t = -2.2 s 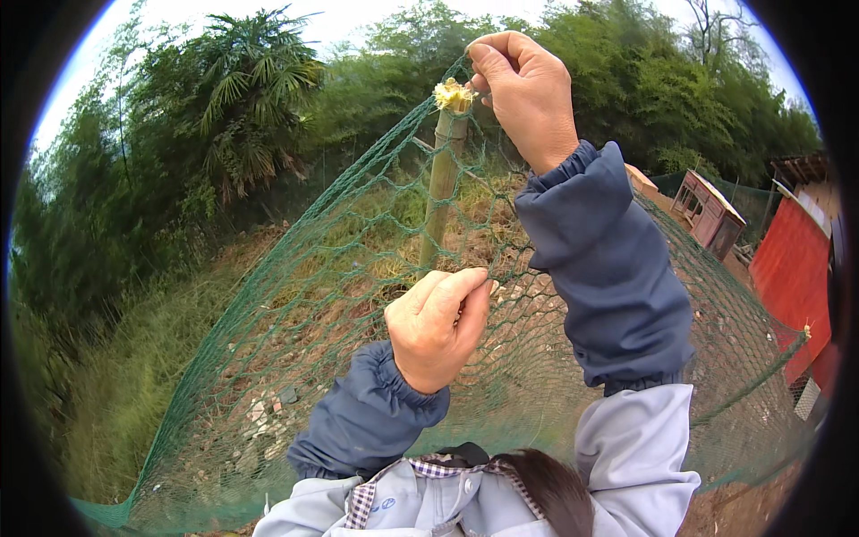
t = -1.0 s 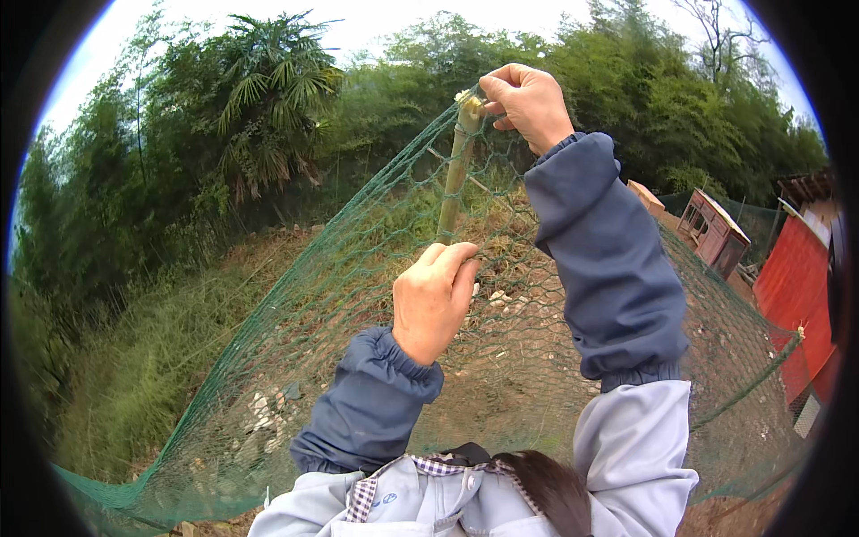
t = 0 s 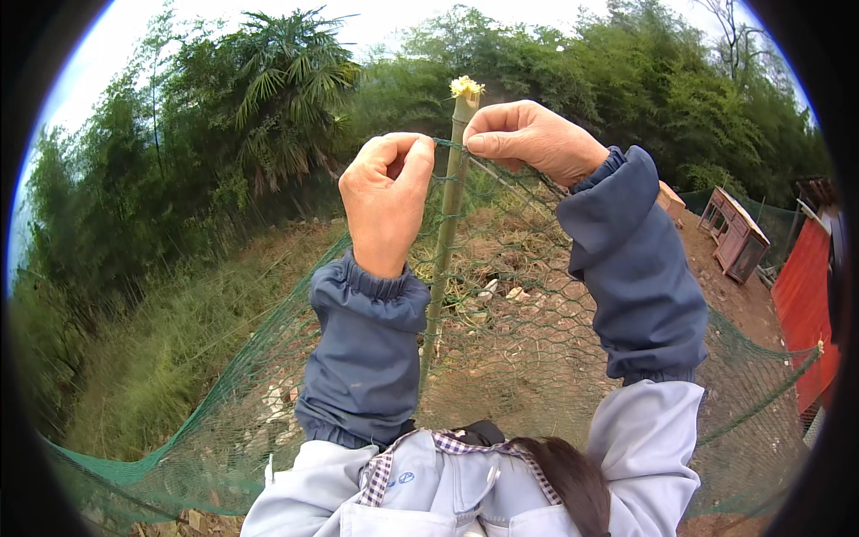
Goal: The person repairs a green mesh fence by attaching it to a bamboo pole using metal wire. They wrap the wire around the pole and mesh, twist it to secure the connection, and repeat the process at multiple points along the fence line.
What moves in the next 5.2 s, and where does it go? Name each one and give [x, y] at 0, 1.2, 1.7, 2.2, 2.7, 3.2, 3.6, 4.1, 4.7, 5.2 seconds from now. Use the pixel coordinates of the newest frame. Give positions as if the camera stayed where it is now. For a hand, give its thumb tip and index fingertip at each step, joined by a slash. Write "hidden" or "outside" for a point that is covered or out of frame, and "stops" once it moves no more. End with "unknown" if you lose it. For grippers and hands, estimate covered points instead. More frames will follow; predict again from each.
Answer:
green mesh netting: [486, 322] [489, 275] [496, 274] [492, 280] [491, 282] [522, 243] stops
bundle of metal wires: hidden hidden hidden hidden hidden [346, 482] [391, 483] [374, 418] [487, 270] [477, 272]
left hand: [425, 145]/[426, 147] [414, 153]/[411, 136] [394, 152]/[392, 141] [396, 163]/[395, 152] [389, 171]/[390, 162] [353, 231]/[341, 220] [315, 236]/[296, 222] [360, 216]/[355, 195] [446, 326]/[454, 326] [446, 328]/[452, 326]
right hand: [468, 138]/[467, 149] [478, 73]/[478, 76] [477, 76]/[479, 79] [486, 80]/[484, 88] [525, 101]/[530, 94] [359, 491]/[337, 475] [382, 460]/[362, 461] [375, 438]/[372, 458] [501, 249]/[489, 253] [477, 288]/[476, 289]

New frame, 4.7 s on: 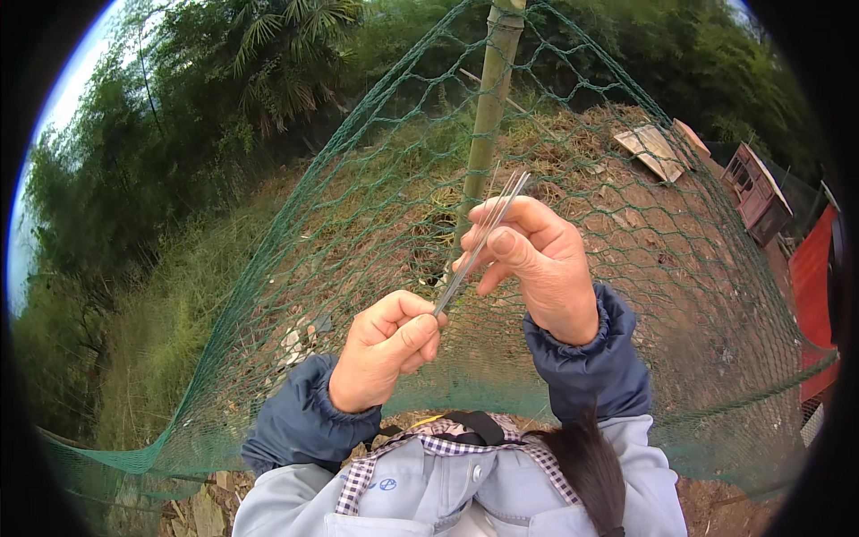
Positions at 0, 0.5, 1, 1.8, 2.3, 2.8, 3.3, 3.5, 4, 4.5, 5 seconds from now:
bundle of metal wires: [476, 251] [467, 248] [482, 262] [490, 289] [456, 360] hidden hidden hidden hidden hidden hidden
single metal wire: hidden hidden [636, 229] [598, 146] [489, 242] [595, 269] [688, 298] [648, 255] [773, 118] [556, 29] [535, 27]
left hand: [427, 318]/[438, 315] [429, 315]/[437, 311] [433, 322]/[441, 321] [441, 341]/[452, 342] [418, 343]/[429, 338] [548, 197]/[555, 189] [608, 351]/[628, 333] [574, 255]/[621, 206] [566, 169]/[549, 97] [498, 75]/[484, 60] [507, 75]/[483, 54]
right hand: [493, 231]/[479, 230] [465, 273]/[464, 273] [693, 210]/[683, 202] [578, 187]/[544, 177] [476, 340]/[471, 330] [420, 516]/[410, 505] [791, 351]/[772, 334] [796, 311]/[778, 296] unknown

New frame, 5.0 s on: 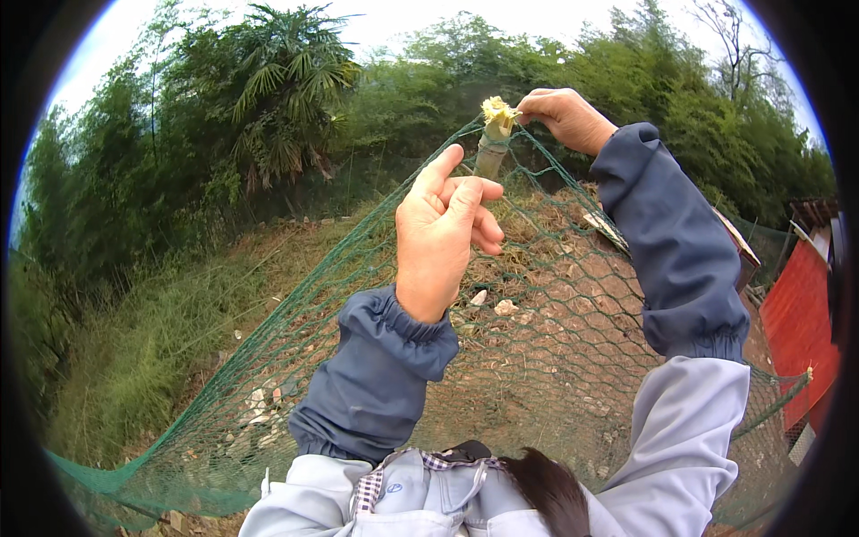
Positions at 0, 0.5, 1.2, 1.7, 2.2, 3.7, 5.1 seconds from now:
single metal wire: [510, 119] [478, 145] [520, 133] [513, 147] [520, 154] [516, 158] [540, 168]
left hand: [473, 177]/[454, 151] [467, 149]/[472, 144] [467, 158]/[464, 145] [483, 168]/[480, 157] [515, 168]/[515, 155] [510, 160]/[504, 153] [536, 201]/[552, 180]
right hand: [532, 115]/[517, 114] [516, 127]/[507, 120] [582, 138]/[569, 135] [549, 133]/[539, 131] [531, 140]/[512, 134] [555, 130]/[539, 116] [557, 225]/[561, 214]

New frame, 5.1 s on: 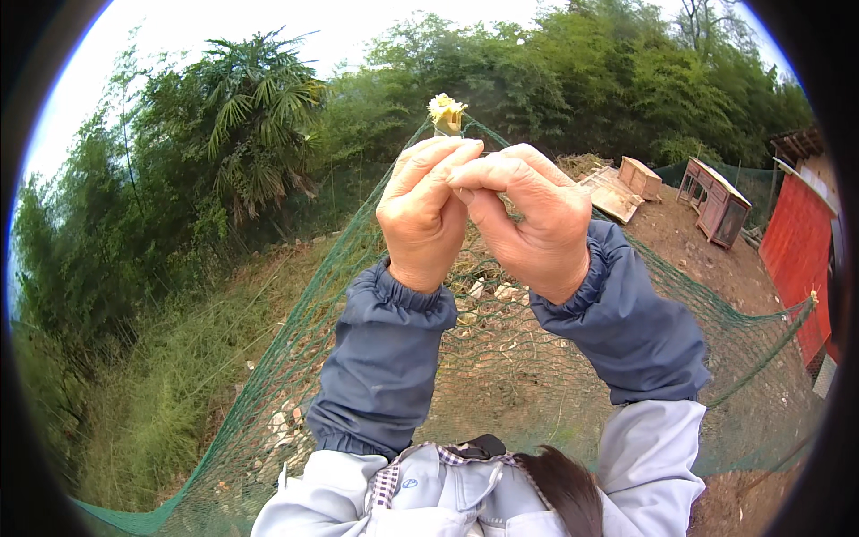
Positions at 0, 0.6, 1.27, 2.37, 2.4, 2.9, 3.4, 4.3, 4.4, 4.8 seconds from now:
single metal wire: [454, 140] [455, 143] [442, 133] [485, 137] [486, 138] [445, 135] [431, 147] [452, 132] [447, 137] [502, 138]
left hand: [467, 171]/[473, 149] [443, 147]/[442, 131] [405, 132]/[400, 131] [467, 135]/[464, 132] [468, 137]/[466, 135] [489, 170]/[488, 154] [500, 188]/[507, 174] [402, 148]/[397, 138] [391, 132]/[386, 123] [466, 134]/[466, 111]
right hand: [474, 184]/[469, 173] [481, 157]/[479, 128] [485, 131]/[481, 133] [397, 200]/[396, 170] [396, 199]/[396, 170] [473, 258]/[461, 236] [444, 138]/[443, 133] [481, 121]/[482, 115] [486, 139]/[485, 129] [429, 156]/[425, 149]

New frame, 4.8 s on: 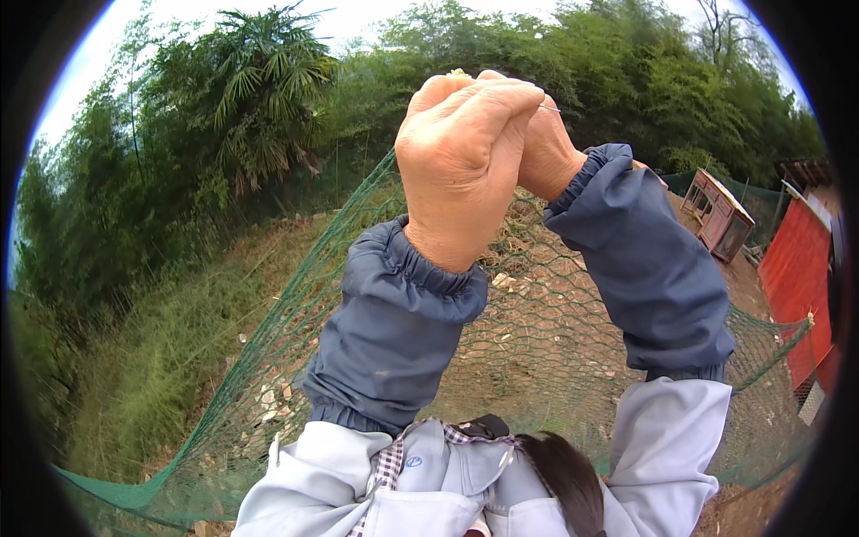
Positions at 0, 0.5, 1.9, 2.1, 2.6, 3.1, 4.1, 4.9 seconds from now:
single metal wire: [548, 110] [481, 75] [460, 98] [469, 112] [486, 112] [507, 98] [478, 96] [478, 93]
left hand: [516, 99]/[519, 75] [465, 103]/[454, 96] [460, 86]/[448, 78] [469, 88]/[474, 91] [486, 99]/[484, 100] [498, 106]/[488, 102] [478, 94]/[456, 79] [472, 94]/[455, 75]
right hand: [464, 122]/[462, 114] [472, 83]/[469, 79] [478, 75]/[481, 74] [472, 68]/[477, 65] [484, 93]/[492, 92] [524, 69]/[533, 87] [491, 92]/[495, 86] [491, 103]/[482, 92]

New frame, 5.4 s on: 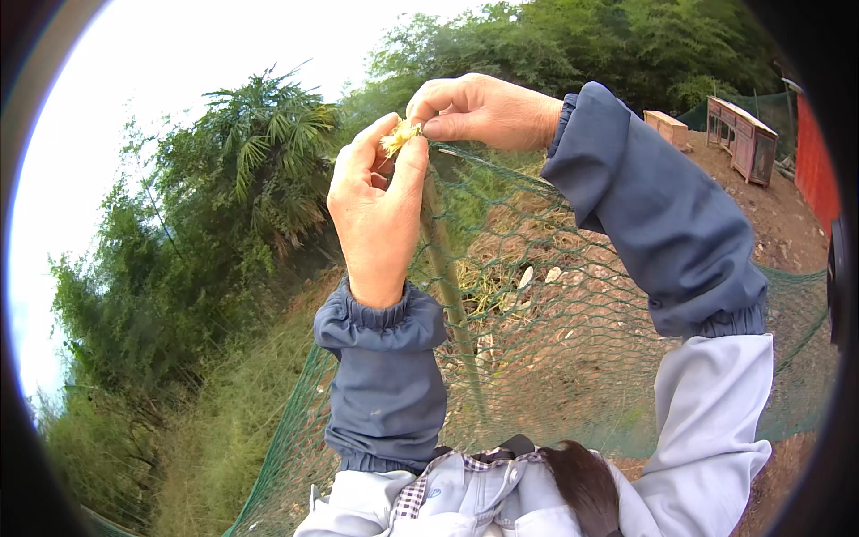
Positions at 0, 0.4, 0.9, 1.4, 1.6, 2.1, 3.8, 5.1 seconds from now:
left hand: [418, 143]/[396, 123] [419, 140]/[395, 118] [418, 139]/[395, 118] [423, 136]/[398, 115] [424, 131]/[401, 111] [425, 124]/[399, 107] unknown
right hand: [423, 137]/[413, 134] [426, 132]/[425, 138] [460, 107]/[437, 90] [450, 129]/[443, 111] [437, 110]/[442, 120] [431, 127]/[426, 128] [550, 406]/[539, 398] [493, 347]/[502, 352]

